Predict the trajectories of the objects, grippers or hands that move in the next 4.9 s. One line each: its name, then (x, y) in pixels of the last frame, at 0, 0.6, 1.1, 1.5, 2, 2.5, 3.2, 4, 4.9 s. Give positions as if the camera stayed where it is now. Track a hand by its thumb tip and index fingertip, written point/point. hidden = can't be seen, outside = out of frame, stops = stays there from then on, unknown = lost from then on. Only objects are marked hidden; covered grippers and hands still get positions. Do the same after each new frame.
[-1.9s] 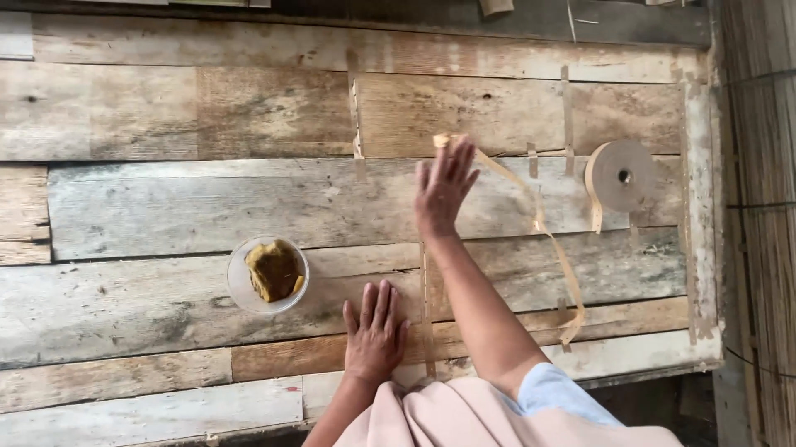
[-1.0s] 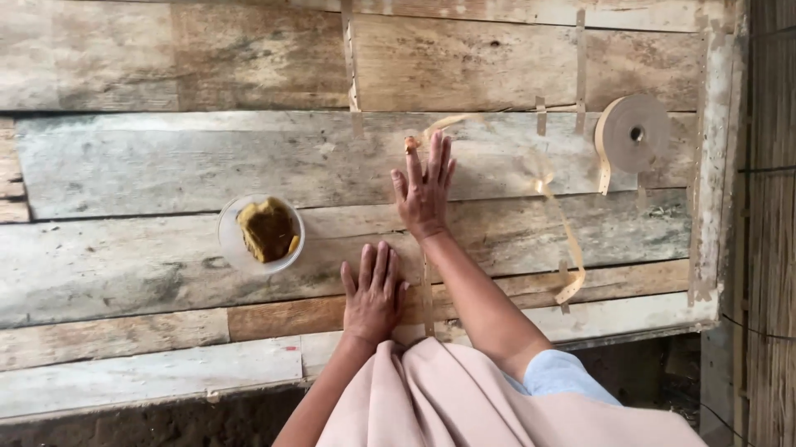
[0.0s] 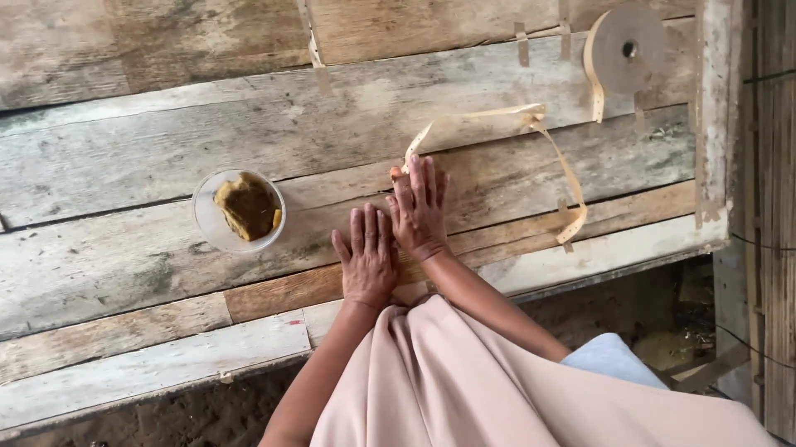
strip of brown paper tape: (532, 115) (541, 115) (547, 131) (488, 260) (658, 208) (522, 139) (296, 289) (191, 273) (201, 229)
left hand: (393, 249)/(382, 214) (395, 241)/(382, 210) (397, 238)/(387, 206) (394, 247)/(388, 205) (447, 207)/(449, 168) (450, 215)/(451, 175) (298, 309)/(321, 301) (179, 283)/(219, 289) (202, 237)/(226, 254)
right hand: (388, 197)/(393, 169) (404, 224)/(411, 197) (446, 233)/(458, 219) (417, 295)/(412, 284) (632, 235)/(680, 217) (473, 226)/(482, 213) (323, 244)/(326, 192) (184, 230)/(194, 215) (241, 168)/(245, 153)

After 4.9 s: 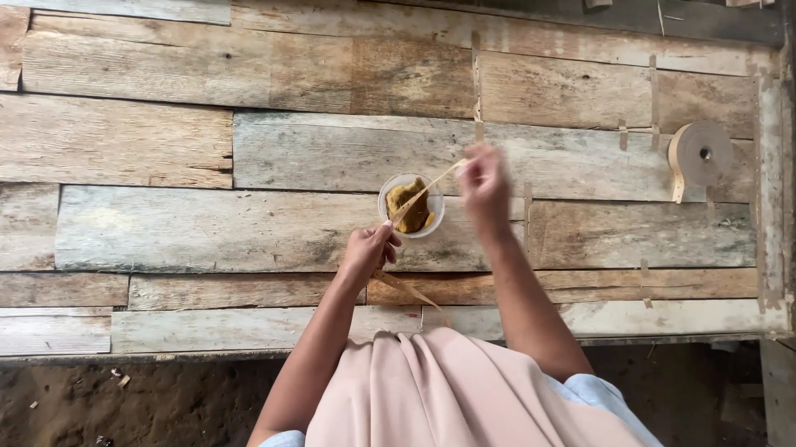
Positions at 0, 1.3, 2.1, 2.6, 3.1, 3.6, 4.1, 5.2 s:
strip of brown paper tape: (400, 216) (405, 253) (346, 279) (349, 314) (391, 321) (407, 287) (374, 286) (377, 296)
left hand: (388, 225)/(397, 244) (409, 258)/(416, 294) (331, 306)/(357, 275) (323, 292)/(358, 280) (382, 286)/(397, 273) (359, 254)/(371, 220) (365, 260)/(376, 236) (375, 262)/(380, 246)
right hand: (458, 174)/(469, 164) (411, 241)/(391, 204) (410, 232)/(418, 233) (348, 303)/(347, 289) (376, 302)/(387, 285) (404, 277)/(398, 279) (376, 289)/(371, 296) (377, 299)/(370, 306)

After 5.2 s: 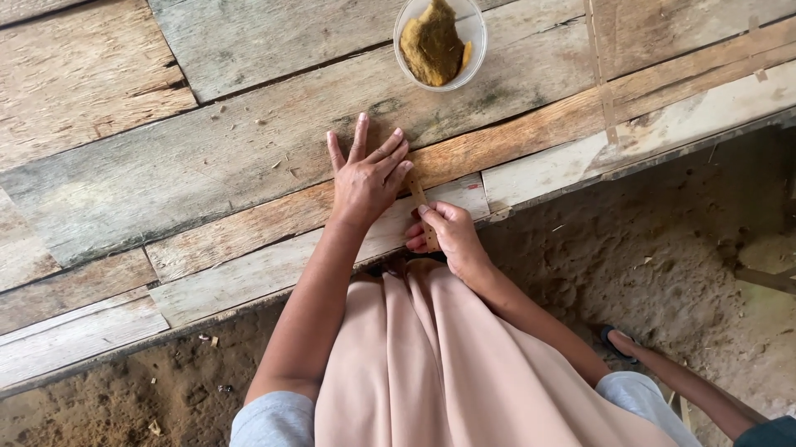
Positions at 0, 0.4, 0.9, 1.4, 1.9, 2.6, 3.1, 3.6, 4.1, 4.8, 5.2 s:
left hand: (408, 165)/(409, 143) (413, 167)/(409, 142) (415, 178)/(409, 141) (422, 193)/(410, 143) (428, 203)/(409, 141) (418, 210)/(410, 139) (425, 211)/(393, 133) (426, 212)/(394, 131) (425, 216)/(400, 133) (400, 182)/(383, 127) (395, 176)/(393, 128)
right hand: (423, 208)/(416, 218) (420, 204)/(414, 217) (418, 202)/(415, 225) (418, 207)/(419, 227) (422, 212)/(420, 223) (414, 214)/(418, 228) (406, 157)/(460, 104) (407, 155)/(466, 88) (412, 209)/(458, 131) (399, 149)/(460, 90) (398, 145)/(461, 79)

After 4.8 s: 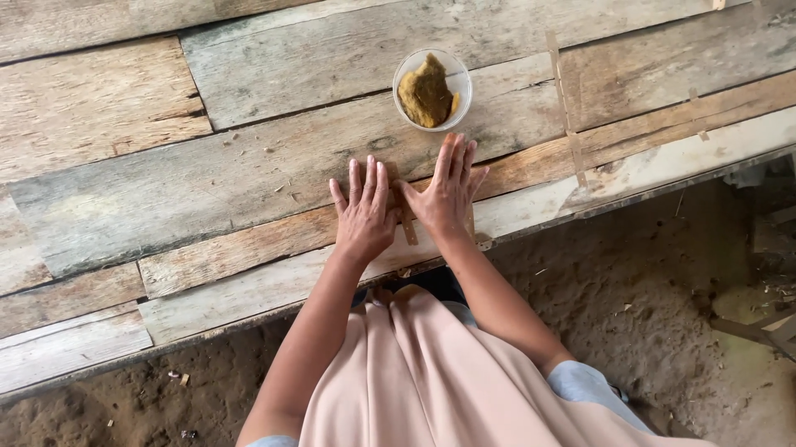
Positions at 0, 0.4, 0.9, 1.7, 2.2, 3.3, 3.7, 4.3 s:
strip of brown paper tape: hidden hidden hidden (510, 195) (498, 212) (517, 216) (497, 226) (478, 228)
left hand: (395, 214)/(381, 164) (391, 208)/(391, 165) (407, 208)/(399, 172) (379, 198)/(386, 158) (495, 232)/(485, 184) (484, 215)/(479, 187) (446, 228)/(444, 214) (451, 239)/(460, 216)
right hand: (395, 184)/(451, 134) (394, 180)/(451, 125) (402, 225)/(449, 166) (503, 219)/(517, 165) (517, 204)/(524, 152) (551, 176)/(540, 185) (491, 212)/(497, 223) (469, 216)/(483, 229)

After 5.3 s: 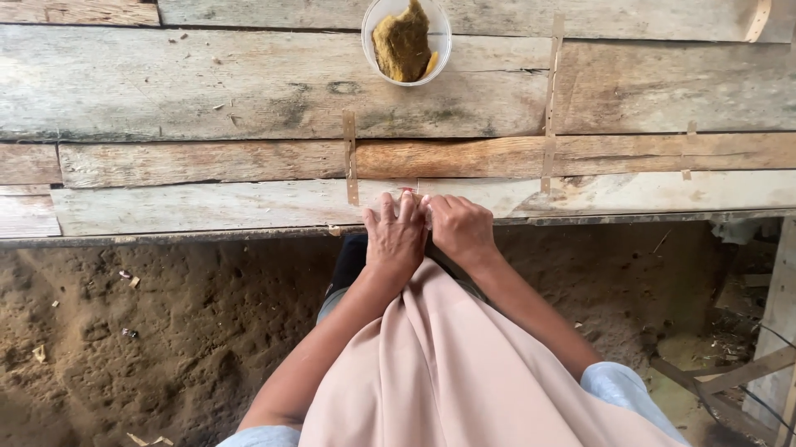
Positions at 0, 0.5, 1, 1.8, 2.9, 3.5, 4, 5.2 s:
strip of brown paper tape: (447, 226) (452, 231) (464, 223) (420, 219) (373, 178) (377, 177) (376, 142) (406, 221)
left hand: (424, 226)/(424, 202) (429, 226)/(425, 205) (413, 216)/(411, 197) (399, 241)/(407, 241) (387, 77)/(375, 41) (385, 82)/(371, 30) (367, 145)/(367, 77) (386, 245)/(403, 228)
right hand: (436, 204)/(439, 214) (442, 211)/(461, 207) (458, 204)/(458, 200) (455, 181)/(453, 178) (432, 84)/(431, 39) (408, 111)/(389, 55) (423, 88)/(399, 69) (426, 205)/(434, 184)

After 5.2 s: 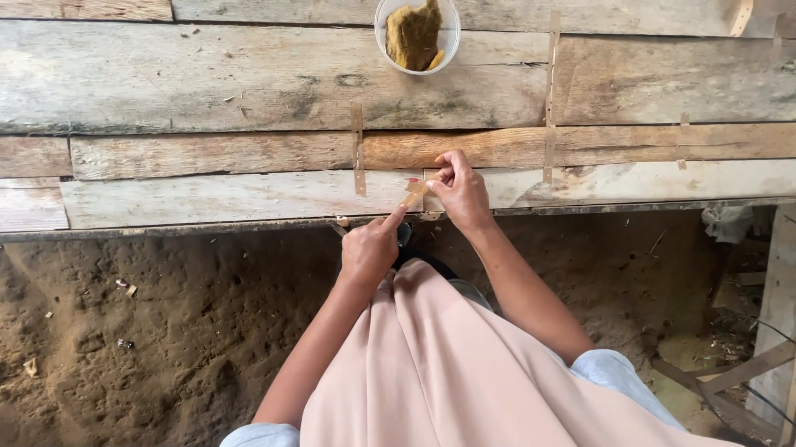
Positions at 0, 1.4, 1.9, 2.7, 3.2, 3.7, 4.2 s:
strip of brown paper tape: (408, 201) (375, 245) (413, 223) (402, 159) (433, 70) (414, 40) (394, 81)
left hand: (388, 226)/(405, 208) (432, 273)/(429, 261) (406, 230)/(405, 211) (399, 185)/(377, 124) (406, 119)/(416, 119) (390, 76)/(401, 104) (390, 87)/(396, 117)
right hand: (427, 185)/(436, 164) (359, 153)/(361, 116) (375, 134)/(369, 111) (409, 156)/(417, 131) outside (454, 61)/(426, 30) (421, 116)/(393, 69)

